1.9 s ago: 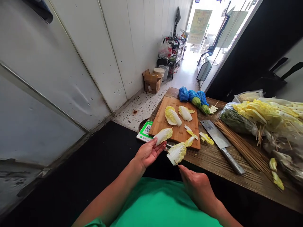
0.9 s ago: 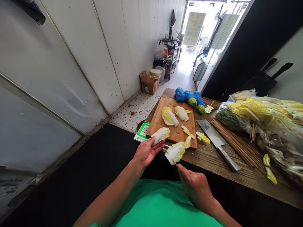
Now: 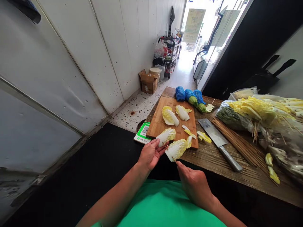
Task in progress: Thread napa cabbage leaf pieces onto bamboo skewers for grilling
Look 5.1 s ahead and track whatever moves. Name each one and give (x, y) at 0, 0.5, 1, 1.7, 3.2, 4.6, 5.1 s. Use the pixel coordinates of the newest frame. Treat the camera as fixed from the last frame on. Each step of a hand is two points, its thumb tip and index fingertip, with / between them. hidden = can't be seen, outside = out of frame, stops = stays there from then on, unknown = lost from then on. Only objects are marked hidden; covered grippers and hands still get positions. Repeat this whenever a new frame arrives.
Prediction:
bamboo skewer: (172, 157) (176, 151) (166, 138) (164, 140) (176, 152) (215, 145) (198, 144)
broad napa cabbage leaf: (176, 150) (177, 138) (181, 136) (181, 139) (176, 142) (217, 139) (204, 138)
pale napa cabbage leaf: (166, 137) (169, 125) (168, 130) (166, 130) (167, 129) (212, 129) (198, 131)
white-stemmed napa cabbage leaf: (182, 113) (182, 113) (182, 113) (182, 113) (182, 113) (186, 108) (184, 107)
left hand: (160, 140)/(163, 137) (164, 130)/(166, 128) (162, 133)/(164, 131) (160, 133)/(162, 131) (160, 132)/(162, 130) (187, 111)/(182, 109) (184, 108)/(182, 106)
right hand: (182, 170)/(176, 162) (184, 151)/(182, 147) (166, 139)/(166, 144) (167, 140)/(166, 146) (180, 157)/(173, 162) (222, 156)/(211, 151) (205, 154)/(199, 151)

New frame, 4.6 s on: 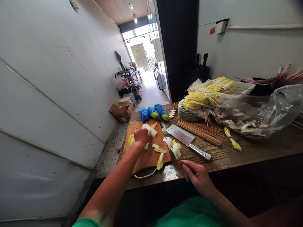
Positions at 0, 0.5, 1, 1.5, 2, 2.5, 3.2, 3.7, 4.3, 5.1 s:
bamboo skewer: (176, 156) (169, 160) (169, 157) (147, 180) (147, 183) (148, 189) (146, 187) (146, 189) (145, 187) (146, 190)
broad napa cabbage leaf: (176, 149) (172, 151) (172, 151) (148, 170) (150, 172) (151, 177) (151, 176) (150, 177) stops
pale napa cabbage leaf: (169, 143) (164, 148) (163, 145) (139, 167) (140, 169) (140, 174) (141, 172) (140, 174) (140, 174) (141, 176)
white-stemmed napa cabbage leaf: (150, 130) (149, 130) (131, 156) (131, 166) (134, 168) (133, 164) (135, 165) (135, 167) stops
left hand: (151, 133)/(148, 133) (148, 131)/(147, 130) (124, 162)/(126, 154) (121, 174)/(119, 170) (125, 176)/(127, 171) (121, 174)/(124, 170) (126, 176)/(126, 172) (126, 178)/(127, 173) (126, 177)/(127, 171) (126, 178)/(127, 175)
right hand: (183, 166)/(177, 163) (177, 167)/(173, 167) (172, 162)/(170, 162) (151, 185)/(149, 185) (154, 190)/(150, 189) (156, 197)/(152, 195) (156, 195)/(152, 194) (155, 194)/(151, 196) (155, 194)/(150, 196) (156, 197)/(151, 197)

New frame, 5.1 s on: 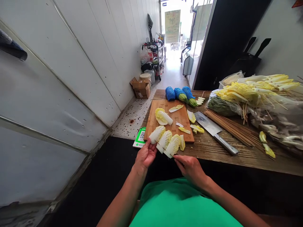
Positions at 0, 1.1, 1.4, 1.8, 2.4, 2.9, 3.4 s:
bamboo skewer: (168, 153) (207, 143) (223, 137) (218, 137) (193, 142) (172, 149) (171, 151)
broad napa cabbage leaf: (172, 146) (207, 135) (223, 131) (220, 131) (196, 136) (176, 143) (174, 144)
pale napa cabbage leaf: (164, 141) (198, 129) (216, 121) (212, 124) (186, 129) (167, 138) (165, 140)
white-stemmed napa cabbage leaf: (157, 134) (165, 118) stops
narrow cabbage leaf strip: (176, 108) (176, 108) (176, 108) (176, 105) (156, 125) (157, 133) (157, 133)
left hand: (151, 139)/(152, 137) (165, 111)/(164, 111) (175, 108)/(174, 106) (175, 108)/(174, 107) (155, 127)/(153, 127) (154, 141)/(153, 136) (153, 140)/(154, 136)
right hand: (177, 160)/(171, 159) (214, 154)/(209, 148) (227, 147)/(223, 142) (225, 146)/(219, 141) (201, 152)/(195, 147) (181, 156)/(176, 154) (179, 157)/(176, 155)

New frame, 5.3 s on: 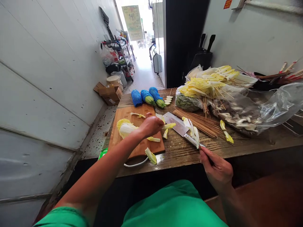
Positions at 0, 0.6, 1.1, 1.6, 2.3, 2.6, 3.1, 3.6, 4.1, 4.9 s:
bamboo skewer: (196, 143) (189, 145) (145, 160) (133, 175) (134, 183) (133, 184) (133, 184) (133, 184) (119, 178) (122, 185)
broad napa cabbage leaf: (196, 136) (187, 139) (150, 149) (136, 165) (137, 173) (136, 173) (137, 174) (137, 172) (124, 170) (128, 175)
pale napa cabbage leaf: (189, 127) (180, 130) (137, 145) (124, 165) (125, 171) (125, 171) (125, 172) (127, 171) (117, 165) (117, 169)
white-stemmed napa cabbage leaf: (129, 131) (131, 133) (118, 146) (112, 163) (117, 164) (117, 164) (118, 164) (119, 164) (111, 158) (112, 160)
small yellow cabbage scrap: (169, 126) (154, 130) stops
left hand: (161, 124)/(162, 126) (123, 135)/(128, 128) (117, 157)/(117, 154) (101, 177)/(103, 170) (104, 176)/(107, 169) (105, 177)/(108, 170) (107, 178)/(111, 171) (108, 178)/(112, 171) (118, 178)/(123, 172) (109, 176)/(113, 169)
right hand: (201, 154)/(198, 147) (194, 157)/(191, 150) (156, 168)/(151, 163) (144, 183)/(141, 179) (147, 190)/(142, 186) (146, 192)/(141, 187) (145, 194)/(142, 189) (145, 193)/(142, 189) (130, 185)/(132, 189) (130, 192)/(130, 197)

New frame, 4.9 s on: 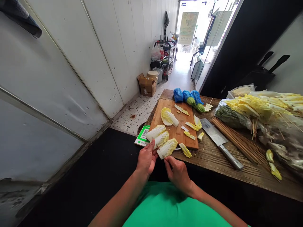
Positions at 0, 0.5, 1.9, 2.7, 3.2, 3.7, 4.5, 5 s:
bamboo skewer: (160, 153) (159, 153) (170, 148) (296, 122) (280, 104) hidden hidden hidden
broad napa cabbage leaf: (167, 149) (167, 149) (171, 140) (288, 110) (266, 103) hidden hidden hidden
pale napa cabbage leaf: (160, 140) (160, 142) (164, 135) (273, 98) (254, 99) hidden hidden hidden
white-stemmed napa cabbage leaf: (155, 132) (155, 133) (158, 128) (263, 87) (245, 95) hidden hidden hidden
left hand: (155, 141)/(157, 139) (152, 137)/(153, 135) (147, 126)/(152, 123) (179, 125)/(174, 120) unknown
right hand: (167, 161)/(164, 165) (167, 161)/(164, 165) (179, 159)/(174, 156) outside/(297, 137) (297, 102)/(295, 105) (257, 140)/(258, 142) (251, 145)/(249, 148) (256, 146)/(256, 150)

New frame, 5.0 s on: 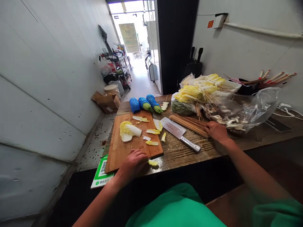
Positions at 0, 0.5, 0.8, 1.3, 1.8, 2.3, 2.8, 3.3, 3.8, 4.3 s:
curled napa cabbage leaf: (158, 124) (158, 124) (151, 132) (135, 149) (126, 152) (123, 160) (125, 158) (132, 154) stops
yellow-green cabbage scrap: (152, 163) (148, 133) (147, 138) stops
bamboo skewer: hidden (207, 129) (207, 141) (160, 151) (140, 147) (137, 157) (138, 167) (135, 170) (133, 173) (132, 173)
left hand: (149, 160)/(149, 160) (152, 128)/(152, 125) (164, 128)/(164, 128) (128, 143)/(129, 142) (108, 165)/(116, 159) (121, 171)/(122, 168) (124, 164)/(125, 159) (120, 160)/(123, 157) stops
right hand: (206, 127)/(207, 130) (214, 135)/(211, 134) (213, 148)/(210, 144) (175, 166)/(172, 161) (130, 165)/(135, 166) (146, 171)/(143, 165) (155, 180)/(142, 170) (150, 183)/(141, 175) (150, 187)/(141, 178) (147, 186)/(139, 178)

